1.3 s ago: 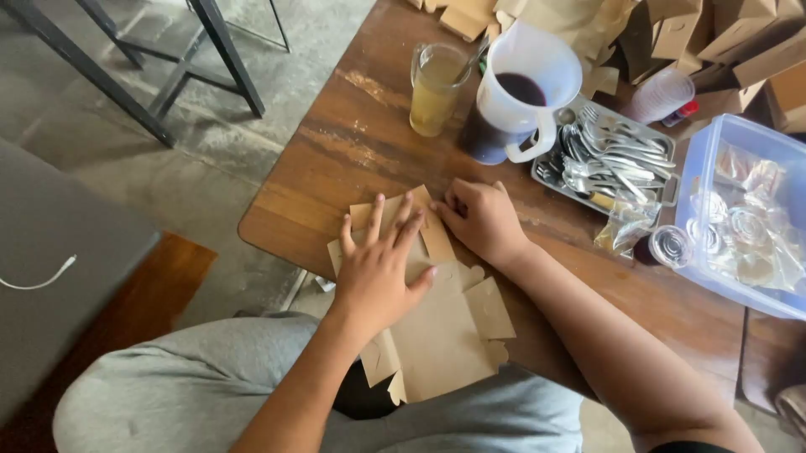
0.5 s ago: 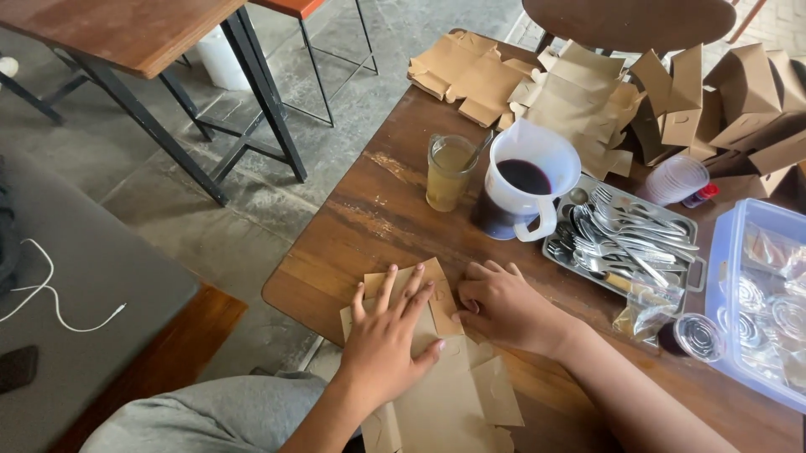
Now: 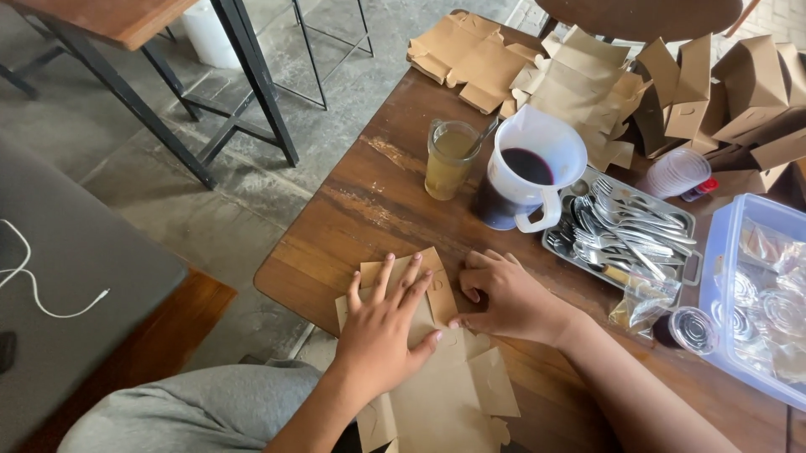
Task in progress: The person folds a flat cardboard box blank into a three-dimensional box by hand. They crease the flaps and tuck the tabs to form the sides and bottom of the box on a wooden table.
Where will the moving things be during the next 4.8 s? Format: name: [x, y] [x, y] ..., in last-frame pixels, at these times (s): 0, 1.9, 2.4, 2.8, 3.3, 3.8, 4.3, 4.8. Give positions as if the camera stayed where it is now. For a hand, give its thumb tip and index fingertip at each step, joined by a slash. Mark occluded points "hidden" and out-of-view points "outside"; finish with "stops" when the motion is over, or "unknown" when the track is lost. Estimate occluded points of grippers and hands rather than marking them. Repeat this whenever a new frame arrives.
brown cardboard box blank: [424, 361] [438, 356] [433, 348] [436, 343] [442, 357] [439, 348] stops
left hand: [440, 332]/[431, 272] [108, 352]/[122, 344] unknown
right hand: [447, 330]/[481, 304] [472, 322]/[499, 298] [469, 318]/[495, 295] [475, 319]/[500, 292] [466, 327]/[501, 305] [461, 302]/[501, 293] [457, 298]/[459, 265] [467, 312]/[468, 286]

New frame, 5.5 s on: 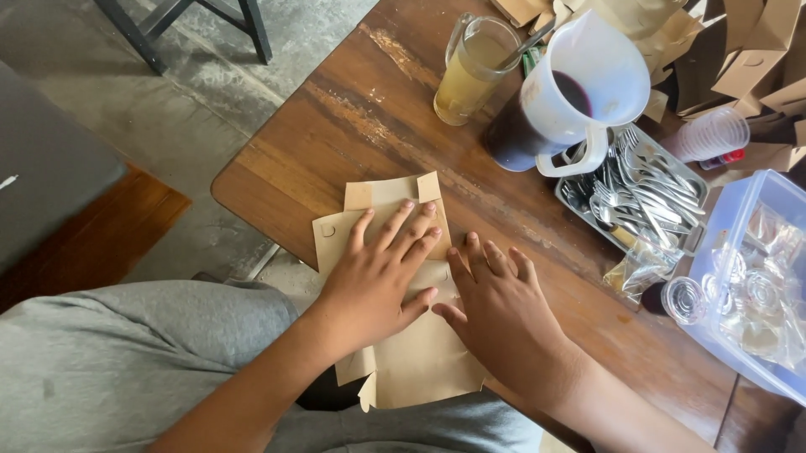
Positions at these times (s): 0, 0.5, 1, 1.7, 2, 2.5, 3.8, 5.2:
right hand: [437, 309]/[454, 249] [425, 271]/[445, 219] [426, 266]/[443, 207] [433, 304]/[455, 248] [445, 288]/[450, 237] [444, 241]/[442, 202] [462, 283]/[453, 246] [458, 290]/[451, 249]

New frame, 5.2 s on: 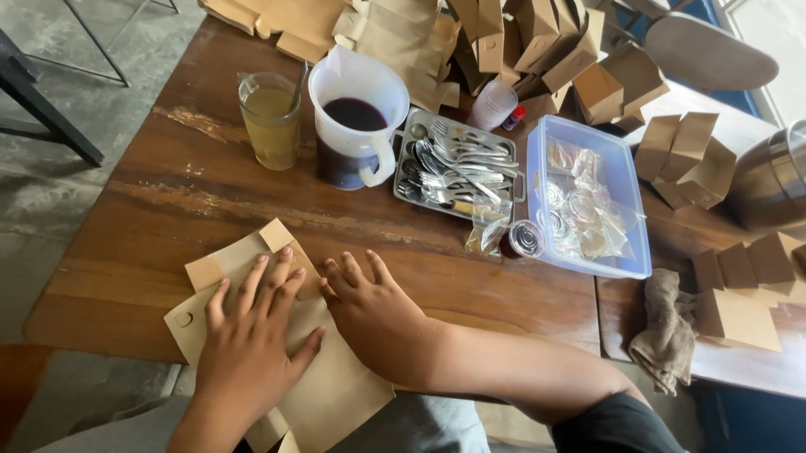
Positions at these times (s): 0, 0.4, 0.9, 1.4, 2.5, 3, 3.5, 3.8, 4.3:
right hand: [342, 313]/[321, 279] [344, 324]/[325, 290] [333, 307]/[318, 275] [328, 277]/[301, 255] [333, 286]/[304, 258] [341, 307]/[319, 287] [319, 293]/[302, 262] [303, 282]/[300, 253] [307, 279]/[294, 243]

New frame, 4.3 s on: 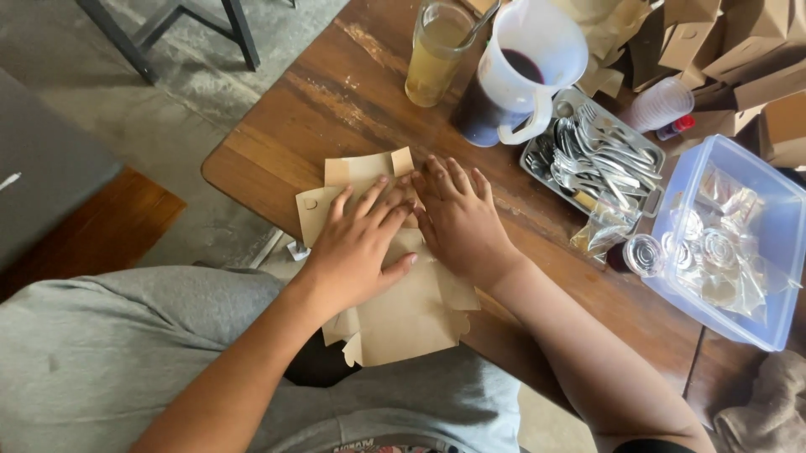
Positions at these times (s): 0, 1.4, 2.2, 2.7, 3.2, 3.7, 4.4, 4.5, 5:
brown cardboard box blank: [384, 255] [367, 189] [356, 190] [332, 169] [329, 166] stops
left hand: [414, 259]/[409, 210] [290, 240]/[294, 223] [343, 264]/[350, 219] [372, 228]/[388, 196] [377, 231]/[381, 197] [377, 225]/[387, 194] [378, 227]/[383, 199] [378, 227]/[384, 198] [379, 234]/[382, 185]
right hand: [419, 213]/[418, 178] [405, 245]/[402, 235] [377, 254]/[403, 213] [380, 246]/[396, 190] [407, 220]/[404, 198] [403, 223]/[407, 209] [408, 204]/[396, 186] [407, 202]/[397, 188] [393, 197]/[387, 165]

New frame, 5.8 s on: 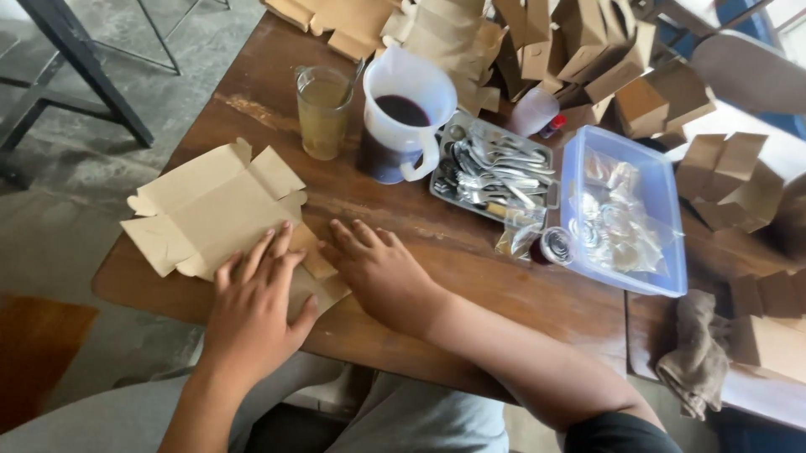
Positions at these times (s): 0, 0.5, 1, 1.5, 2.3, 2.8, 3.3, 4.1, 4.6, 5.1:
right hand: [349, 280]/[324, 250] [372, 288]/[338, 266] [339, 252]/[322, 245] [333, 246]/[319, 239] [377, 281]/[341, 261] [363, 274]/[332, 256] [345, 248]/[307, 234] [373, 278]/[340, 262] [374, 280]/[352, 274] [359, 269]/[331, 252]

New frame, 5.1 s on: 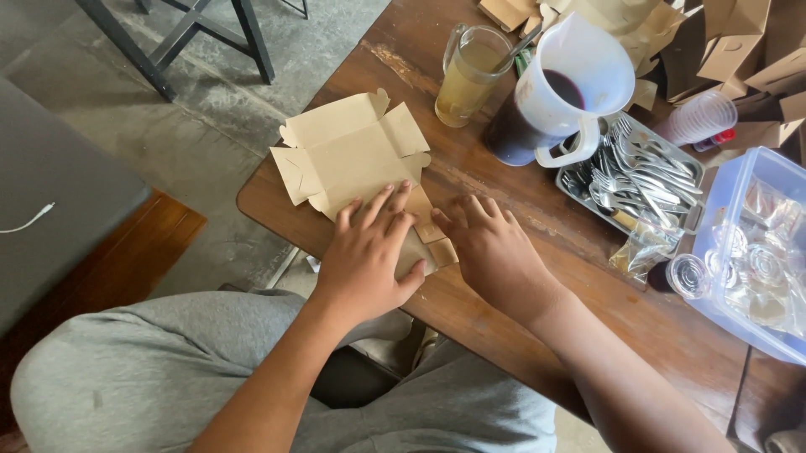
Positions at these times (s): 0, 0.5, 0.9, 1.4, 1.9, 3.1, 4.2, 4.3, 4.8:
brown cardboard box blank: [366, 185] [366, 187] [365, 187] [367, 189] [369, 195] [405, 211] [405, 219] [411, 222] [396, 254]
left hand: [421, 267]/[416, 222] [421, 265]/[415, 223] [423, 266]/[417, 224] [423, 268]/[417, 226] [392, 253]/[399, 231] [369, 250]/[362, 250] [422, 302]/[401, 257] [441, 327]/[424, 281] [402, 291]/[401, 251]
right hand: [463, 246]/[439, 222] [458, 231]/[436, 217] [461, 221]/[421, 195] [459, 237]/[436, 215] [469, 278]/[442, 224] [460, 247]/[453, 248] [446, 226]/[447, 195] [424, 240]/[441, 196] [415, 285]/[411, 217]

